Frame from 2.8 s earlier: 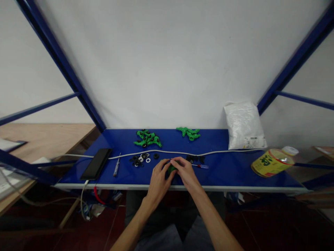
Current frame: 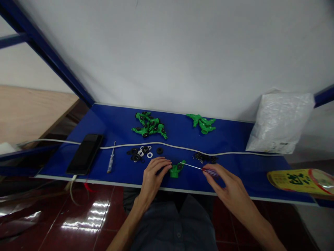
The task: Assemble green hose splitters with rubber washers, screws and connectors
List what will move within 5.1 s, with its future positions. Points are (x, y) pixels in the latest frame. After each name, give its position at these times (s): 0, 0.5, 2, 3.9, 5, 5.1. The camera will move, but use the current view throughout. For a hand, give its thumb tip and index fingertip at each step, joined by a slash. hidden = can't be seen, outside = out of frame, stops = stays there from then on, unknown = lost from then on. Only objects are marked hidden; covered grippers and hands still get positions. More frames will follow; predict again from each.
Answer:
green Y-shaped hose splitter: (176, 169) (177, 169) (183, 170) (183, 172) stops
red-collared clear-handled screwdriver: (205, 170) (191, 166) (184, 165) hidden hidden hidden
left hand: (170, 167)/(172, 165) (172, 168)/(172, 165) (179, 171)/(183, 169) stops
right hand: (205, 174)/(204, 170) (191, 169)/(187, 167) (193, 167)/(179, 163) unknown

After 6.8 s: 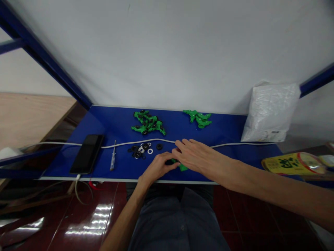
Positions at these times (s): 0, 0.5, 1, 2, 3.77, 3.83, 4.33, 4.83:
right hand: (187, 156)/(174, 153) (185, 157)/(174, 155) (187, 157)/(178, 155) (187, 161)/(186, 163) (183, 157)/(185, 163) (183, 157)/(185, 161) (184, 165)/(182, 165) (186, 159)/(186, 163)

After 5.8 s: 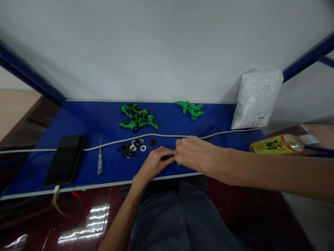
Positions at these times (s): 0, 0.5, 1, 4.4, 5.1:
green Y-shaped hose splitter: (176, 160) (180, 164) (182, 161) (178, 157) (171, 156)
red-collared clear-handled screwdriver: hidden hidden (176, 152) (203, 153) (203, 153)
thin black rubber O-ring: (136, 155) hidden hidden (140, 162) (149, 158)
left hand: (174, 158)/(176, 160) (173, 158)/(175, 158) (175, 158)/(176, 154) (142, 165)/(140, 162) (153, 157)/(149, 157)
right hand: (187, 157)/(186, 162) (182, 158)/(177, 160) (159, 150)/(158, 140) (187, 160)/(185, 151) (167, 159)/(165, 153)

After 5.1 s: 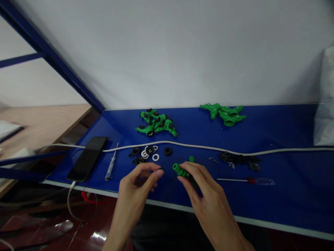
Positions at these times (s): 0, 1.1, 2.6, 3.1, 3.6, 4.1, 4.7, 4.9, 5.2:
green Y-shaped hose splitter: (188, 173) (196, 175) (191, 173) (194, 188) (195, 188) (193, 192) (201, 182) (204, 185) (208, 187)
thin black rubber O-ring: (161, 171) (195, 176) hidden hidden hidden hidden hidden hidden hidden
thin black rubber O-ring: hidden hidden hidden hidden hidden (142, 162) (198, 160) (198, 165) (203, 168)
left hand: (162, 168)/(159, 169) (190, 170)/(195, 181) (188, 186)/(193, 181) (140, 166)/(133, 155) (143, 165)/(140, 157) (144, 161)/(139, 161) (202, 160)/(192, 163) (203, 164)/(197, 160) (204, 168)/(208, 162)
right hand: (182, 176)/(178, 166) (203, 176)/(197, 182) (202, 176)/(205, 163) (193, 174)/(189, 166) (195, 174)/(188, 166) (197, 175)/(187, 166) (200, 169)/(191, 161) (202, 169)/(191, 165) (207, 169)/(193, 165)

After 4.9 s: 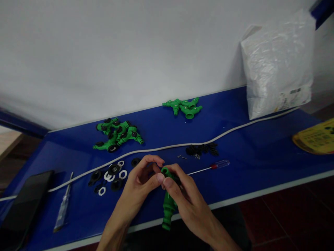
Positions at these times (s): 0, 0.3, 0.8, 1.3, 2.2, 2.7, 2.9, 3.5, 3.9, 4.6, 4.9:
green Y-shaped hose splitter: (170, 195) (172, 197) (174, 199) (173, 199) (161, 185) (161, 179) (163, 176) (160, 173) (159, 175) (170, 186) (170, 186)
thin black rubber O-ring: (162, 174) (166, 177) (168, 180) hidden hidden hidden hidden hidden hidden hidden hidden
white flat washer: (123, 174) (123, 174) (123, 174) (123, 174) (123, 174) (123, 174) (123, 174) (122, 179) (136, 173) (157, 182) (158, 183)
left hand: (165, 173)/(163, 167) (165, 178)/(172, 167) (168, 179)/(181, 168) (170, 177)/(182, 178) (144, 169)/(149, 164) (122, 176)/(120, 163) (119, 181)/(118, 167) (124, 181)/(126, 177) (135, 174)/(133, 171) (157, 177)/(156, 178) (159, 177)/(155, 171)
right hand: (165, 179)/(157, 176) (168, 178)/(157, 177) (171, 178)/(161, 191) (172, 179)/(165, 200) (159, 182)/(158, 162) (160, 176)/(162, 166) (164, 174)/(164, 163) (162, 176)/(164, 158) (160, 181)/(162, 167) (154, 193)/(153, 174) (154, 193)/(153, 174)

